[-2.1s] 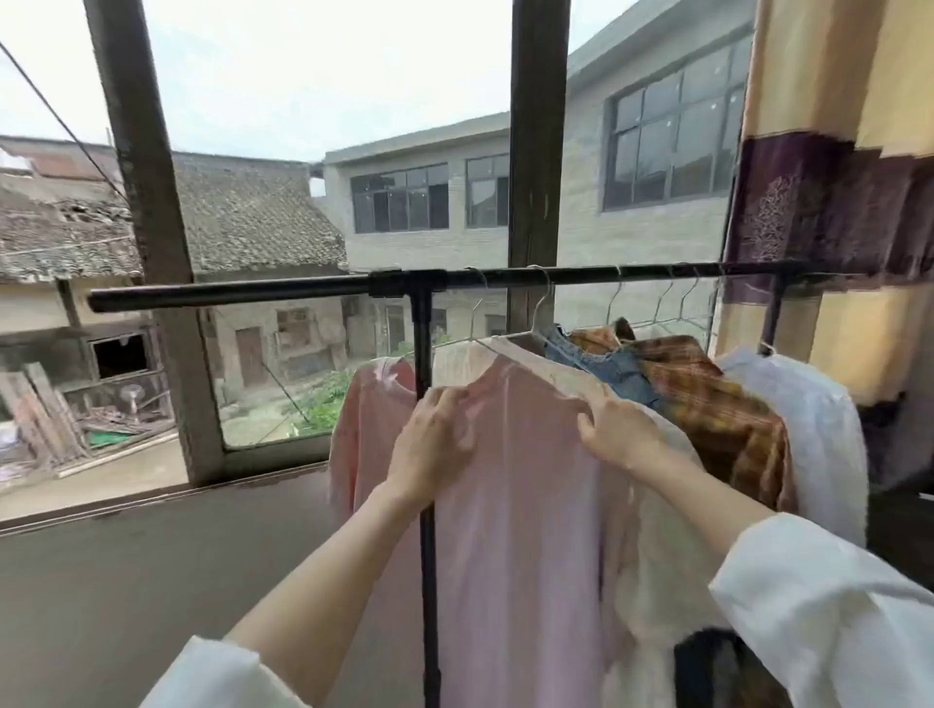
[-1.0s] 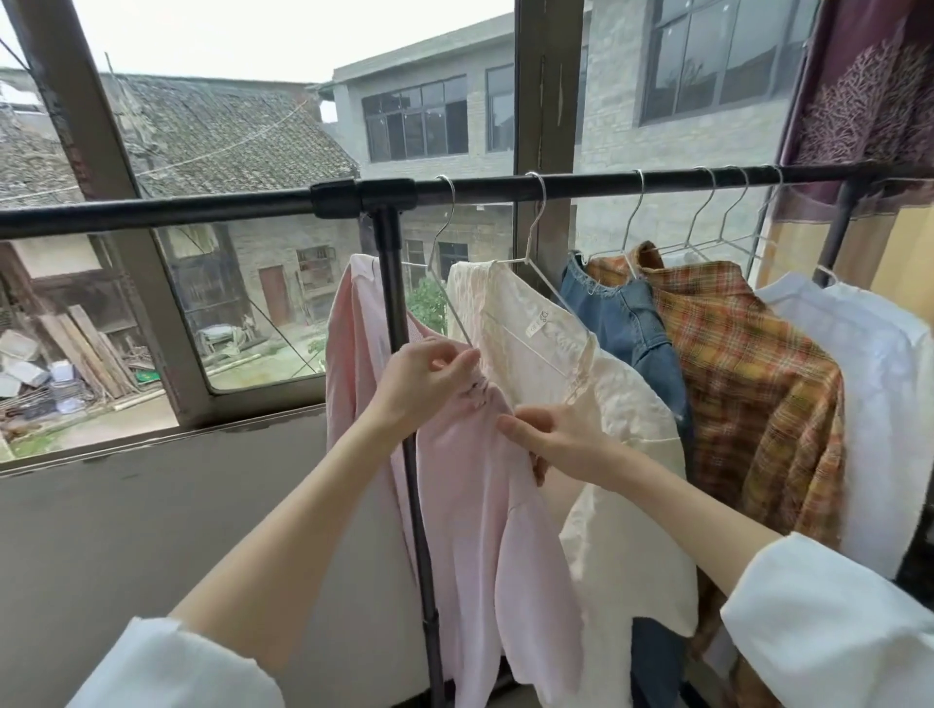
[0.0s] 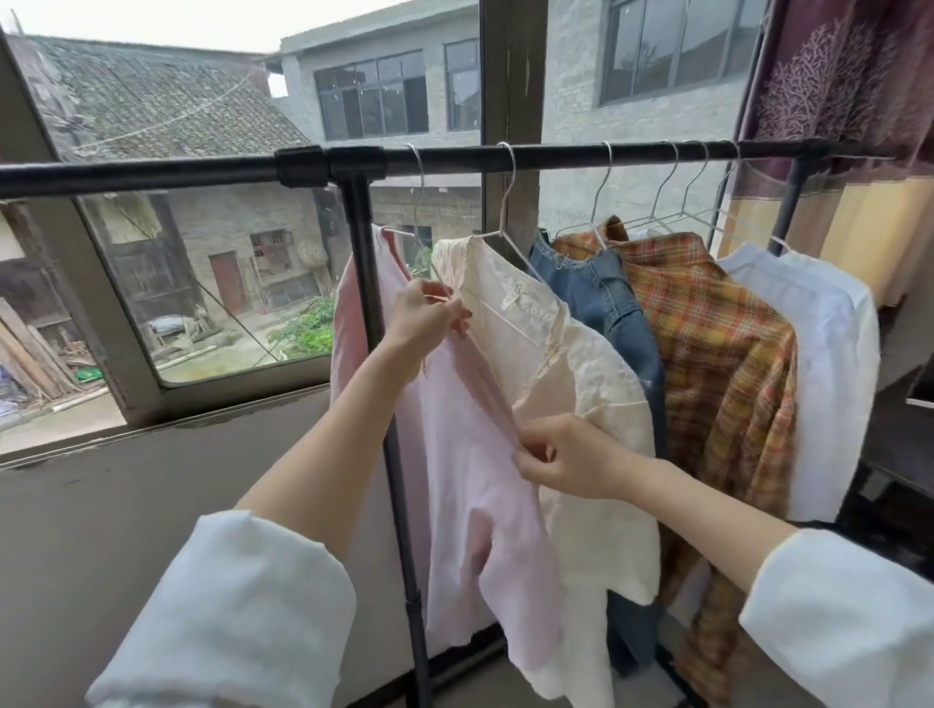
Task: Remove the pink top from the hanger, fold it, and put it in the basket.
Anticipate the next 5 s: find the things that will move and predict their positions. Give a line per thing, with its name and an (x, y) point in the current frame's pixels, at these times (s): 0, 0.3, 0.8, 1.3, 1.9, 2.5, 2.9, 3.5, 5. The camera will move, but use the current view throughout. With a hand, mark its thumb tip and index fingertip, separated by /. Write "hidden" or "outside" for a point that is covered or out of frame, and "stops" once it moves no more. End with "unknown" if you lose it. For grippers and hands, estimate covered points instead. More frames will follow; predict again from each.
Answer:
pink T-shirt: (464, 474) (458, 453) (448, 456) (463, 448) (468, 448) (489, 481) (495, 467) (496, 498) (513, 501)
white wire hanger: (420, 255) (411, 251) (409, 247) (426, 249) (439, 252) (456, 262) (461, 265) (484, 282) (571, 245)
left hand: (456, 303)/(452, 292) (460, 307)/(456, 295) (439, 278)/(442, 279) (448, 276)/(459, 280) (458, 290)/(471, 287) (468, 291)/(484, 294) (483, 309)/(500, 331) (493, 305)/(513, 332) (464, 336)/(435, 339)
right hand: (509, 454)/(540, 468) (487, 356)/(485, 348) (454, 341)/(453, 343) (485, 353)/(521, 376) (484, 443)/(506, 413) (507, 410)/(532, 432) (519, 424)/(532, 416) (536, 430)/(547, 449) (564, 379)/(570, 383)

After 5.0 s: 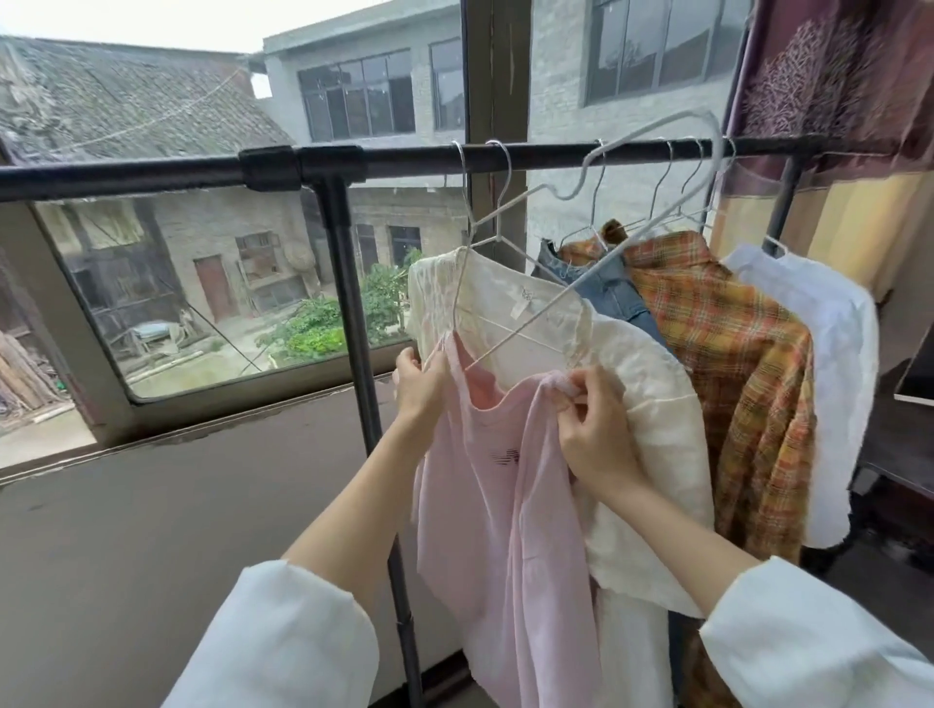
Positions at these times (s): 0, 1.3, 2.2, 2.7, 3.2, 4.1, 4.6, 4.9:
pink T-shirt: (504, 518) (516, 603) hidden hidden hidden hidden hidden hidden
left hand: (450, 346)/(420, 348) (428, 438)/(447, 454) unknown
right hand: (553, 390)/(560, 394) (535, 449)/(554, 455) outside unknown

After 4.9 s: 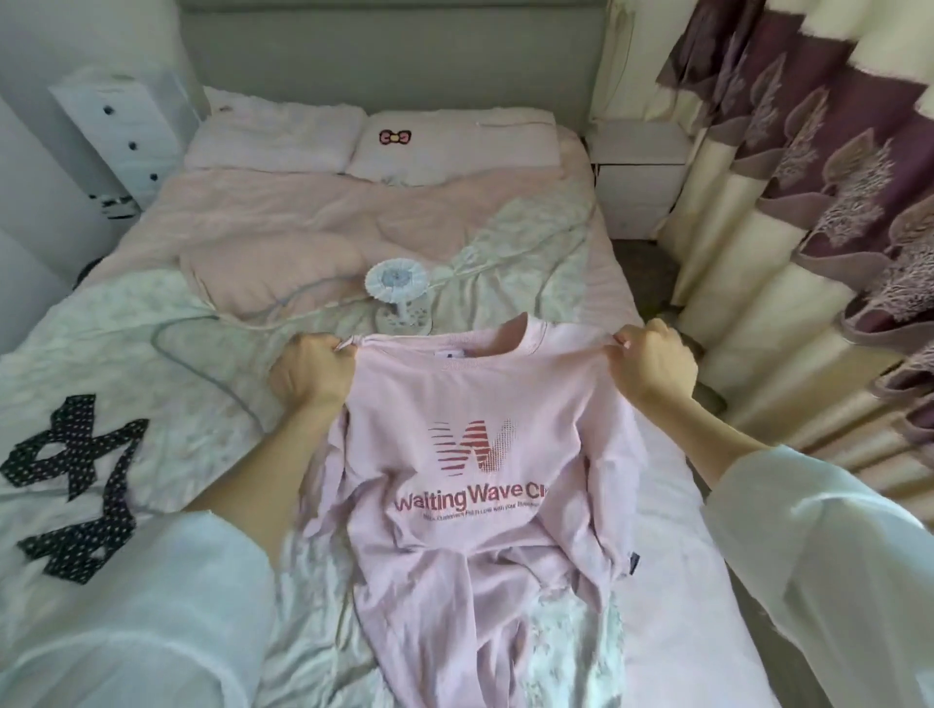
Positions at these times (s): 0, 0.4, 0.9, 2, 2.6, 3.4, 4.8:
pink T-shirt: (474, 496) (472, 476) (464, 491) (472, 518) (488, 553) (490, 528) (498, 503)
left hand: (347, 341)/(339, 345) (406, 367)/(378, 342) (414, 598)/(353, 609) (443, 701)/(399, 689) outside/(322, 707) (528, 536)/(510, 493) (514, 423)/(496, 436)
right hand: (618, 337)/(619, 339) (539, 379)/(558, 340) (548, 571)/(584, 537) (611, 691)/(616, 696) outside (625, 531)/(618, 526) (555, 461)/(544, 438)

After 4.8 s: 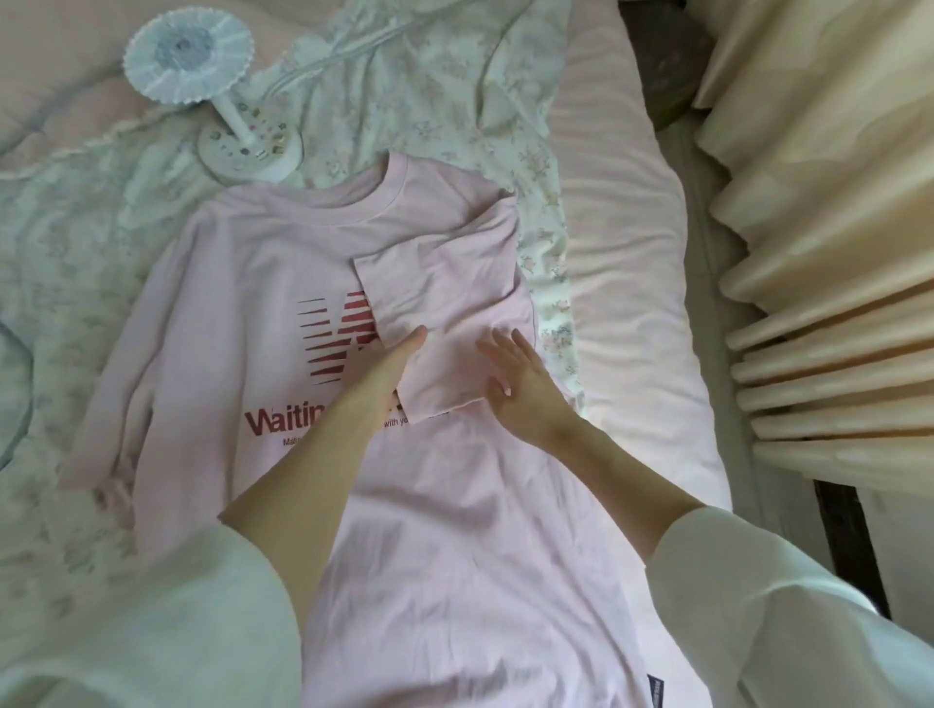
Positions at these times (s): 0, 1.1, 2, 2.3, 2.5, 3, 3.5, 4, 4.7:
pink T-shirt: (401, 445) (399, 444) (344, 490) (294, 489) (273, 489) (290, 485) (233, 480) (288, 458) (322, 433)
left hand: (424, 320)/(406, 336) (395, 231)/(372, 206) (117, 437)/(118, 443) (129, 453)/(118, 439) outside/(0, 433) outside/(28, 387) (5, 328)/(47, 323) (149, 341)/(131, 339) (212, 332)/(173, 275)
right hand: (489, 377)/(477, 339) (483, 392)/(486, 349) (235, 473)/(237, 421) (174, 461)/(173, 403) (175, 456)/(175, 405) (129, 478)/(99, 439) (173, 372)/(155, 375) (201, 344)/(194, 345) (331, 321)/(308, 291)

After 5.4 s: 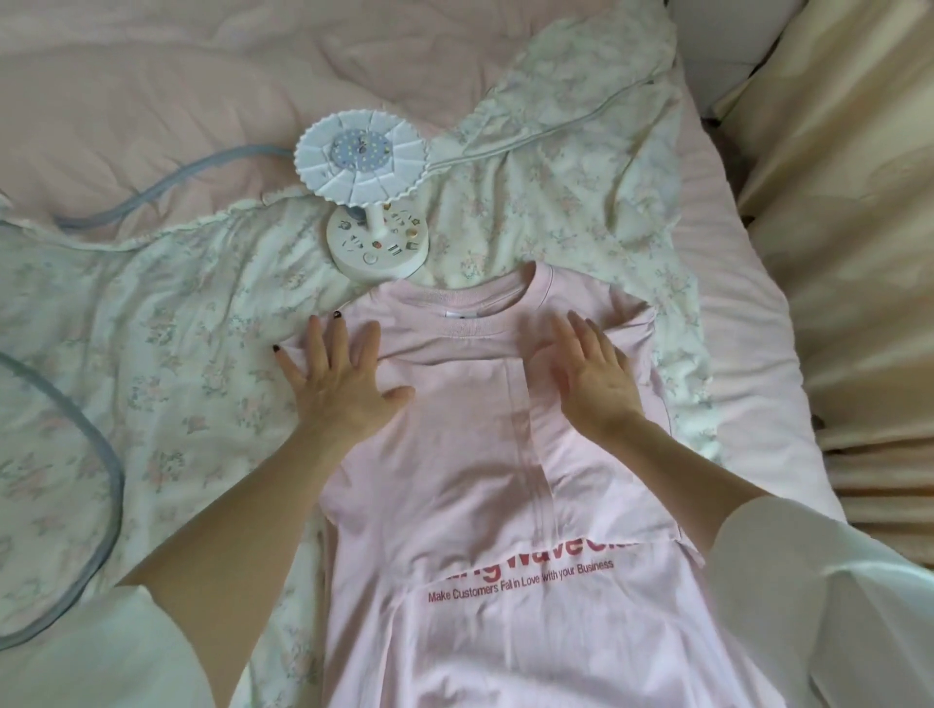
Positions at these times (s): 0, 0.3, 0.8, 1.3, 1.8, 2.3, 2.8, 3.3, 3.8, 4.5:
pink T-shirt: (496, 533) (502, 516) (522, 599) outside outside outside outside (573, 695) outside outside
left hand: (411, 380)/(369, 315) (401, 390)/(347, 281) (383, 439)/(382, 425) outside outside outside/(335, 700) (419, 629)/(395, 530) (385, 463)/(368, 435) outside outside
right hand: (560, 364)/(559, 306) (542, 359)/(574, 256) (583, 401)/(585, 386) (715, 692)/(654, 612) outside (759, 687)/(755, 656) (679, 558)/(644, 483) (790, 436)/(773, 415) outside (772, 688)/(777, 658)

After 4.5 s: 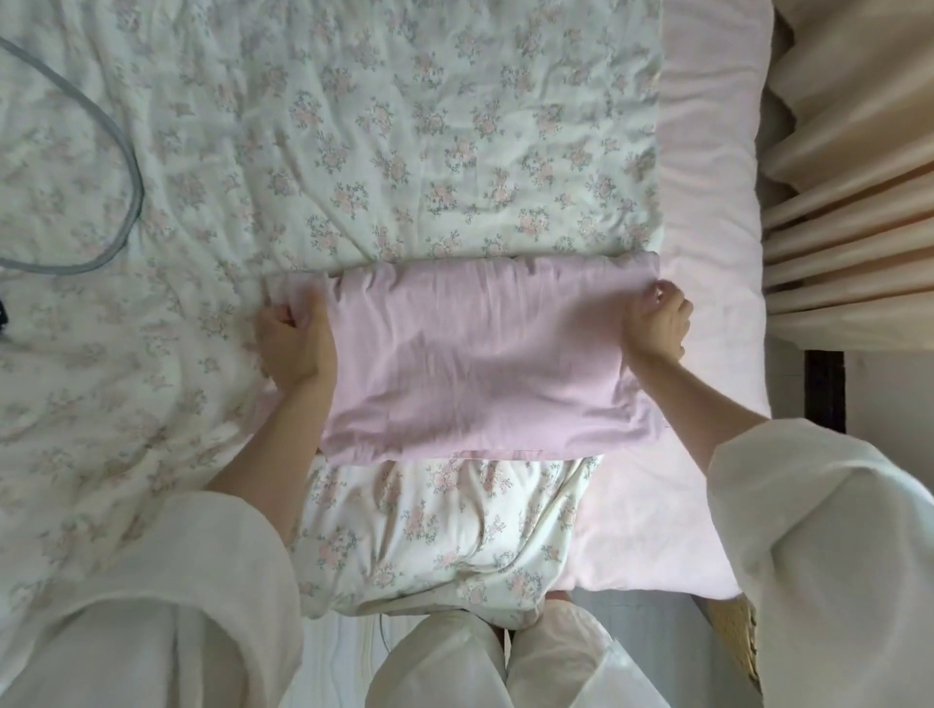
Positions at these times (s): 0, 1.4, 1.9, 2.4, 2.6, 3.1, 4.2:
pink T-shirt: (467, 361) (466, 357) (460, 355) (436, 367) (395, 368) (388, 374) (364, 373)
left hand: (312, 289)/(293, 312) (445, 357)/(422, 311) (533, 399)/(522, 354) (430, 296)/(485, 319) (325, 282)/(386, 303) (354, 335)/(347, 353) (222, 313)/(200, 300)
right hand: (643, 293)/(658, 287) (614, 356)/(659, 341) (647, 364)/(654, 360) (515, 330)/(524, 327) (391, 366)/(389, 358) (453, 367)/(441, 314) (405, 349)/(402, 304)

